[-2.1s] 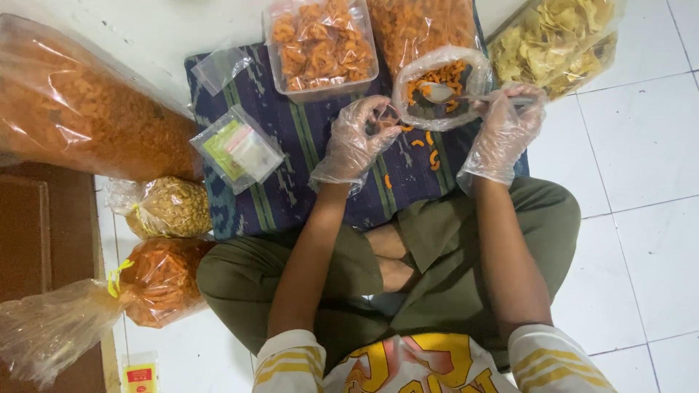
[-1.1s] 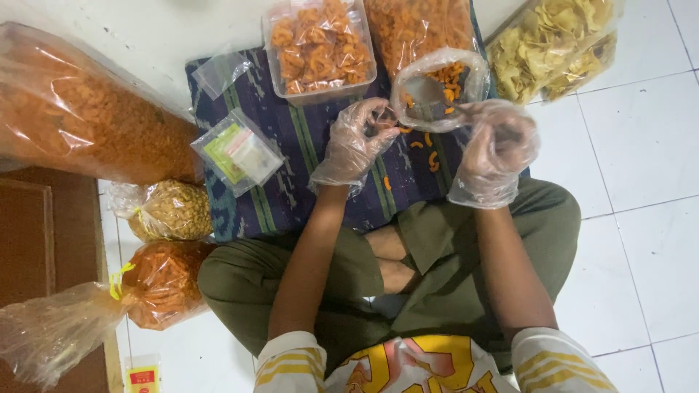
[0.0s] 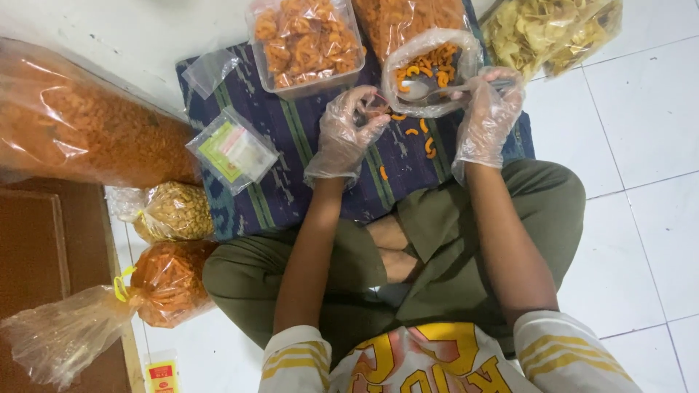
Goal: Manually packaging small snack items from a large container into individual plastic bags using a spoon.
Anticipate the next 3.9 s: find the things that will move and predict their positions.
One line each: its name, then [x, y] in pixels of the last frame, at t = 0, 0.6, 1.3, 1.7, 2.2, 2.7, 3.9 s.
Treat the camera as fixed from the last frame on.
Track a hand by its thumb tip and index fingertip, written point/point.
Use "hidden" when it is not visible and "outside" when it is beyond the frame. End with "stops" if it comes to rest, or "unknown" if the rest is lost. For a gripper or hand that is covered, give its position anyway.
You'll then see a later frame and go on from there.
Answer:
left hand: [385, 114]/[375, 93] [385, 115]/[375, 94] [381, 112]/[371, 92] [368, 111]/[367, 91] [382, 113]/[376, 92] stops
right hand: [468, 82]/[490, 79] [469, 82]/[479, 86] [482, 77]/[478, 77] [469, 76]/[479, 78] [465, 79]/[482, 77] [487, 75]/[515, 75] [485, 81]/[477, 75]

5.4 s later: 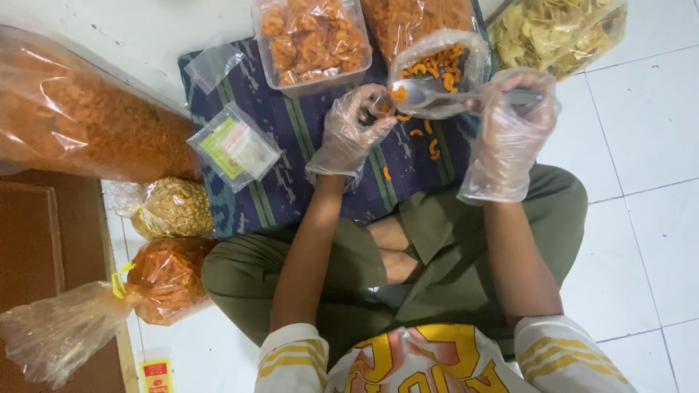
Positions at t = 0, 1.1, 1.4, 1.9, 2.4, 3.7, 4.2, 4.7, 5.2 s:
metal spoon: [446, 96] [450, 89] [441, 87] [439, 92] [455, 88] [454, 77] [437, 87] [441, 87] [435, 90]
right hand: [489, 81]/[507, 83] [482, 88]/[474, 85] [482, 83]/[481, 83] [465, 83]/[474, 84] [492, 77]/[512, 77] [484, 71]/[489, 78] [468, 80]/[483, 73] [471, 80]/[481, 80] [463, 86]/[468, 83]

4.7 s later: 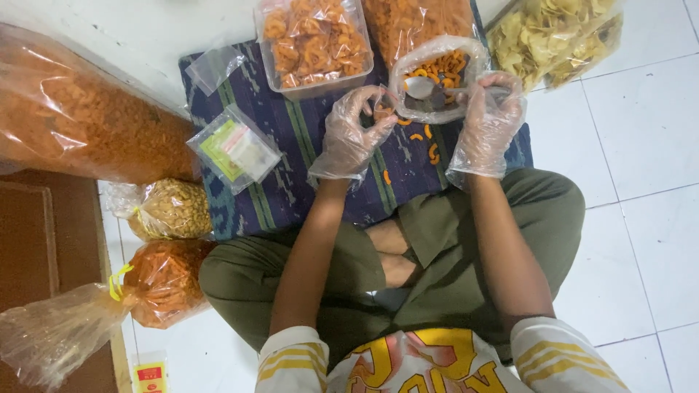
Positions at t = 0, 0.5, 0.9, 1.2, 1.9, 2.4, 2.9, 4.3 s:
metal spoon: [443, 91] [438, 94] [445, 94] [464, 86] [472, 84] [443, 88] [445, 98] [436, 92]
right hand: [473, 85]/[483, 85] [465, 90]/[470, 87] [479, 85]/[496, 78] [497, 78]/[522, 79] [520, 80]/[521, 82] [473, 90]/[470, 87] [480, 88]/[487, 85] [473, 92]/[482, 86]

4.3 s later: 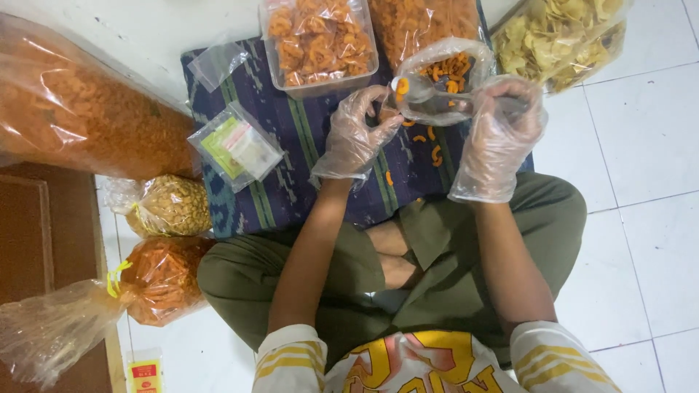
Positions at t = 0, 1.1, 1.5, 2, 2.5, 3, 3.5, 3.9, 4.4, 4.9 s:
metal spoon: [443, 95] [449, 100] [443, 92] [446, 89] [461, 88] [469, 94] [444, 103] [466, 89] [444, 93] [442, 99]
right hand: [480, 96]/[491, 90] [481, 88]/[484, 95] [477, 93]/[482, 89] [489, 81]/[484, 87] [498, 83]/[513, 84] [515, 82]/[535, 94] [478, 97]/[483, 111] [504, 89]/[504, 94] [476, 89]/[477, 92] [477, 91]/[485, 91]

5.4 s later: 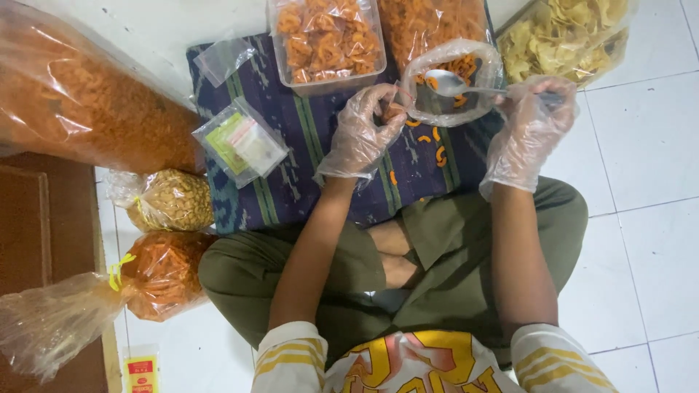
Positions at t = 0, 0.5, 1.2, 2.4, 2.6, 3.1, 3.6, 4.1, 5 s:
metal spoon: [475, 90] [447, 95] [460, 85] [480, 94] [473, 96] [453, 103] [478, 94] [450, 95] [462, 98]
left hand: [396, 109]/[398, 93] [404, 115]/[396, 92] stops
right hand: [515, 81]/[536, 92] [490, 99]/[490, 108] [481, 92]/[466, 94] [510, 92]/[500, 88] [496, 97]/[485, 94] [479, 96]/[485, 88] [514, 90]/[522, 80] [485, 100]/[478, 105] [484, 91]/[492, 84]

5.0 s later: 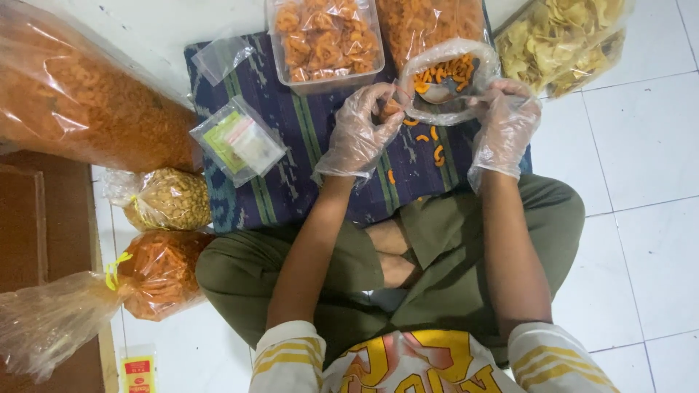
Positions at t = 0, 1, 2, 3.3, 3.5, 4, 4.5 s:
metal spoon: [461, 96] [460, 93] [468, 94] [479, 90] [450, 96] [458, 95] [449, 92]
left hand: [408, 113]/[399, 87] [403, 115]/[394, 90] [405, 115]/[397, 89] [375, 109]/[386, 81] [377, 109]/[383, 83] [380, 114]/[395, 87] [379, 112]/[399, 86]
right hand: [484, 90]/[491, 83] [493, 98]/[485, 96] [495, 88]/[505, 82] [507, 86]/[503, 87] [473, 92]/[470, 87] [483, 87]/[483, 87] [474, 87]/[480, 81]

